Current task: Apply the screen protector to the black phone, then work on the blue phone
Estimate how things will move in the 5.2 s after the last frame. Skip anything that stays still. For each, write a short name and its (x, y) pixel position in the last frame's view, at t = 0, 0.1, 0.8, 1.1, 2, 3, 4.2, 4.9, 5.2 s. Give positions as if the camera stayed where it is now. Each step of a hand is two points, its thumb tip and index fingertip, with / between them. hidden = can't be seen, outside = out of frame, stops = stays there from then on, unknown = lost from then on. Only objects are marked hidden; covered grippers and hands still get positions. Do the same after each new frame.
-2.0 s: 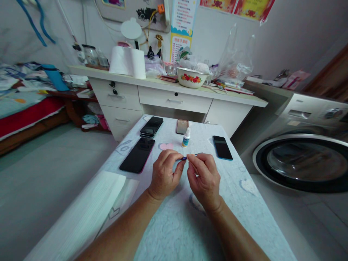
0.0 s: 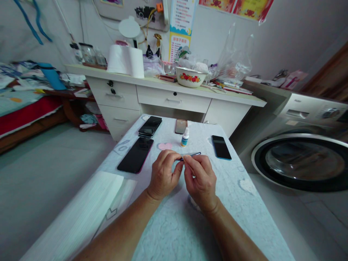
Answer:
right hand: (188, 166)/(183, 157) (187, 167)/(182, 158) (197, 160)/(192, 153) (196, 160)/(191, 153) (195, 160)/(190, 154) (191, 163)/(185, 156) (196, 159)/(191, 154) (197, 158)/(193, 153) (193, 162)/(188, 155)

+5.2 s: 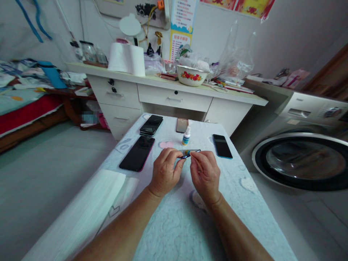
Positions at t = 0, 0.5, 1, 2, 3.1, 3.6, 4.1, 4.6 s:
blue phone with ring holder: (185, 154) (186, 153) (185, 154) (187, 154) (190, 156) (190, 157) stops
left hand: (183, 159)/(183, 158) (183, 160)/(183, 158) (183, 159)/(182, 156) (182, 158)/(183, 155) (183, 161)/(184, 160) (182, 166)/(183, 165) (181, 169)/(181, 167) (182, 163)/(182, 162)
right hand: (195, 160)/(190, 153) (190, 164)/(184, 157) (198, 157)/(193, 152) (202, 153)/(200, 150) (205, 154)/(202, 149) (192, 160)/(186, 158) (188, 161)/(182, 162) (188, 161)/(182, 160)

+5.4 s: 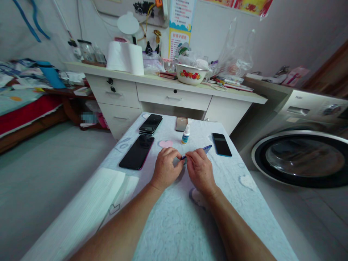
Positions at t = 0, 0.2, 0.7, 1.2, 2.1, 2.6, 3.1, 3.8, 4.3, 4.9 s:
right hand: (190, 158)/(184, 157) (194, 156)/(189, 154) (191, 157)/(186, 156) (186, 160)/(181, 158) (199, 153)/(194, 151) (192, 157)/(186, 155) (190, 157)/(185, 156) (197, 153)/(193, 151) (199, 152)/(194, 151) (195, 155)/(190, 154)

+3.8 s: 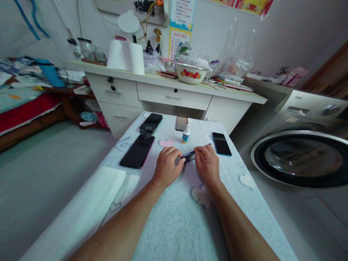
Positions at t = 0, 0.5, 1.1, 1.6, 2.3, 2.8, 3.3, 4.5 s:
right hand: (198, 152)/(193, 150) (199, 151)/(195, 150) (195, 154)/(190, 152) (198, 152)/(194, 150) (194, 155)/(189, 153) (186, 159)/(180, 157) (196, 153)/(191, 151) (208, 147)/(205, 146)

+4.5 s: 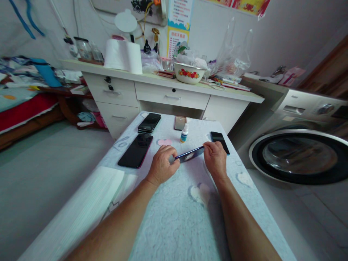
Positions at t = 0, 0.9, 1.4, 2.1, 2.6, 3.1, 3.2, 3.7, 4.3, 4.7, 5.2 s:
left hand: (176, 159)/(176, 160) (174, 159)/(174, 159) (174, 159)/(174, 160) (174, 158)/(174, 159) (174, 158)/(173, 159) (173, 159)/(173, 160) (173, 159)/(173, 160) (174, 161)/(175, 162) (177, 160)/(176, 163) (171, 158)/(170, 161) (171, 161)/(167, 165)
right hand: (206, 146)/(203, 145) (208, 146)/(204, 145) (208, 145)/(206, 144) (206, 148)/(204, 147) (207, 147)/(205, 145) (207, 152)/(203, 152) (208, 152)/(204, 152) (207, 149)/(205, 148) (204, 147)/(202, 147) (202, 149)/(199, 148) (197, 153)/(194, 152)

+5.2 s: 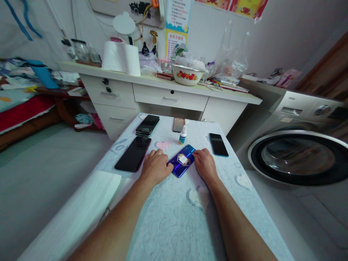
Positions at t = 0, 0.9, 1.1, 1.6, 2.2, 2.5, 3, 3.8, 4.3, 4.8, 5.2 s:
left hand: (169, 164)/(165, 168) (181, 175)/(180, 155) (178, 175)/(180, 156) (177, 176)/(179, 158) (174, 177)/(179, 156) (174, 176)/(178, 157) (175, 175)/(179, 157) (172, 167)/(177, 155) (174, 164)/(178, 155) (180, 179)/(178, 156) (178, 176)/(179, 157)
right hand: (196, 155)/(192, 154) (194, 157)/(190, 157) (191, 159)/(187, 160) (183, 167)/(179, 170) (194, 158)/(190, 159) (196, 157)/(193, 158) (191, 162)/(187, 163) (186, 168)/(182, 171) (187, 165)/(183, 167) (195, 159)/(191, 159) (195, 159)/(192, 159)

